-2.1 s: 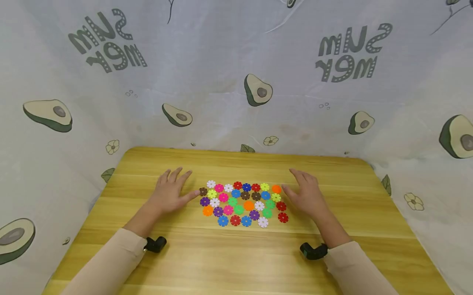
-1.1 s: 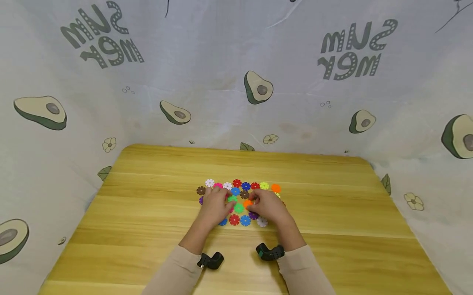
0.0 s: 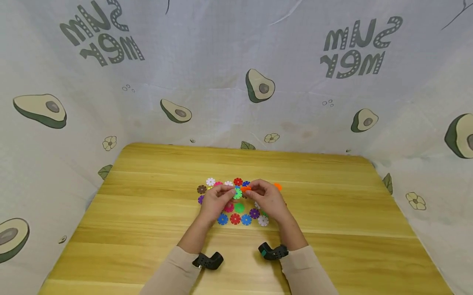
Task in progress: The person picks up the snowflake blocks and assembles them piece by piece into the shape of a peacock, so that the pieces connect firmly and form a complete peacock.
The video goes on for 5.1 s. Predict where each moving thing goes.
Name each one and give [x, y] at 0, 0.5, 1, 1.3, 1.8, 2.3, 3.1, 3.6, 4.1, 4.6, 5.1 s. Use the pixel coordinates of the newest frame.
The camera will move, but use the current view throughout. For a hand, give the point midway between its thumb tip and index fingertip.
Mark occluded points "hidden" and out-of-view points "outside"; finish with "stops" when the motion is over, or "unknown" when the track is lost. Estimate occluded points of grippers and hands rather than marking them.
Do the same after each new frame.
orange snowflake block: [246, 188] [244, 190] [244, 189] [243, 190] [242, 189] [235, 184] [237, 185] [238, 185] [239, 187] stops
brown snowflake block: hidden hidden hidden hidden hidden [255, 194] [249, 187] [244, 189] [242, 190] stops

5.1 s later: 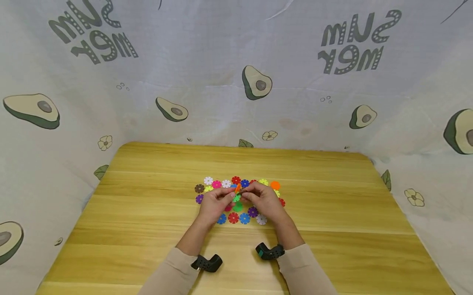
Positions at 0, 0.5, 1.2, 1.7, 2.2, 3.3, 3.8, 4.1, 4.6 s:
light blue snowflake block: [263, 191] [263, 191] [263, 191] [263, 191] [259, 191] [245, 190] [244, 190] stops
right hand: [251, 195] [247, 189] [255, 185] [274, 192] [270, 191] [254, 192] [253, 192] [252, 193] [251, 196]

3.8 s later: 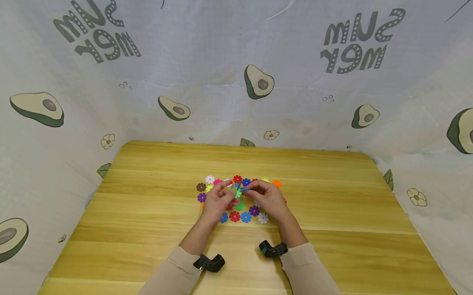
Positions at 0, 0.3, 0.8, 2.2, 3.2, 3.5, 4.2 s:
brown snowflake block: [239, 186] [239, 186] [240, 189] [233, 185] [233, 185] [232, 183] [230, 181]
right hand: [254, 191] [253, 192] [253, 195] [254, 191] [251, 191] [251, 193] [265, 187]

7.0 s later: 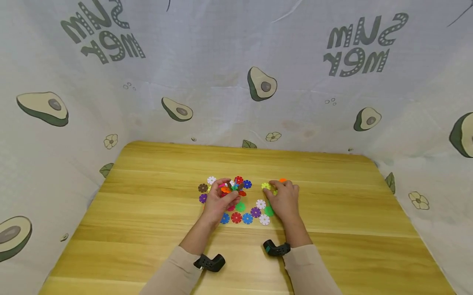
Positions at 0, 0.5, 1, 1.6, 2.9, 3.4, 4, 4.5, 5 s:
green snowflake block: [235, 188] hidden hidden hidden [237, 202] [235, 195] stops
red snowflake block: [242, 193] [243, 201] stops
yellow snowflake block: [266, 187] [259, 184] [249, 184] [245, 186] [238, 184] stops
white snowflake block: [261, 204] [261, 204] [261, 204] hidden [261, 203] [260, 201] [251, 188] [248, 187] [246, 188]
left hand: [242, 187] [247, 190] stops
right hand: [276, 187] [267, 184] [260, 183] [256, 186] [269, 205] [269, 203] [262, 188] [260, 189] [258, 192]

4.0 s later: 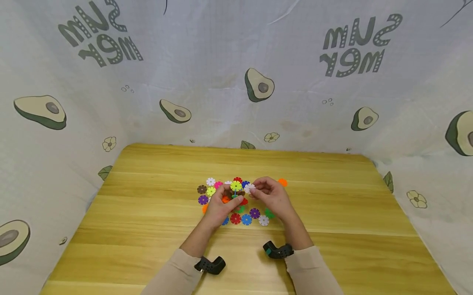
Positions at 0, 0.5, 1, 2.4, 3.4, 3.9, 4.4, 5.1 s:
green snowflake block: [234, 197] [232, 195] [231, 195] [228, 192] [227, 189] [226, 190] [225, 189] [222, 184]
orange snowflake block: [225, 199] [224, 199] [223, 199] [220, 197] [219, 197] [219, 196] [218, 196] [213, 185]
brown snowflake block: [228, 193] [226, 192] [226, 192] [221, 192] [220, 191] [219, 191] [218, 190] [217, 180]
light blue snowflake block: [236, 194] [234, 193] [233, 193] hidden [225, 186] [224, 186] [224, 186] hidden
red snowflake block: [244, 202] [242, 201] [242, 200] [238, 192] [237, 189] [235, 189] [233, 189] hidden
yellow snowflake block: [236, 186] [234, 186] [234, 185] [225, 181] [222, 180] [221, 179] [221, 180] [225, 173]
white snowflake block: [250, 188] [247, 188] [245, 189] [236, 182] stops
green snowflake block: [241, 209] [241, 209] [241, 209] [240, 206] [245, 187] [243, 189] [241, 189] [237, 190]
left hand: [247, 194] [246, 194] [246, 193] [241, 187] [239, 187] [238, 188] [238, 187] [233, 183]
right hand: [261, 189] [259, 190] [257, 192] [248, 208] [256, 188] [255, 190] [252, 190] [237, 208]

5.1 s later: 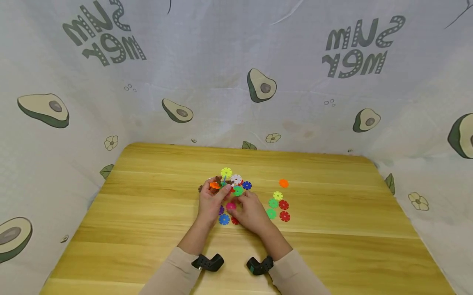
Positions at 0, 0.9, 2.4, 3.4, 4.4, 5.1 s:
green snowflake block: [223, 184] [231, 194] [231, 197] [231, 196] [236, 201] [236, 203]
orange snowflake block: [214, 185] [230, 188] [233, 190] [233, 189] [242, 195] [244, 196]
yellow snowflake block: [226, 173] [248, 188] [248, 199] [249, 197] [250, 208] [251, 211]
white snowflake block: [236, 179] [247, 200] [243, 209] [244, 208] [242, 215] [243, 218]
green snowflake block: [238, 190] [237, 209] [232, 214] [234, 213] hidden hidden
pink snowflake block: [231, 206] [256, 179] [245, 188] [246, 186] [252, 198] [254, 200]
orange snowflake block: [284, 184] [284, 184] [284, 184] [284, 184] [266, 182] [249, 190]
left hand: [234, 183] [248, 193] [249, 197] [250, 192] [256, 200] [257, 202]
right hand: [238, 208] [266, 178] [255, 186] [293, 184] [278, 182] [259, 190]

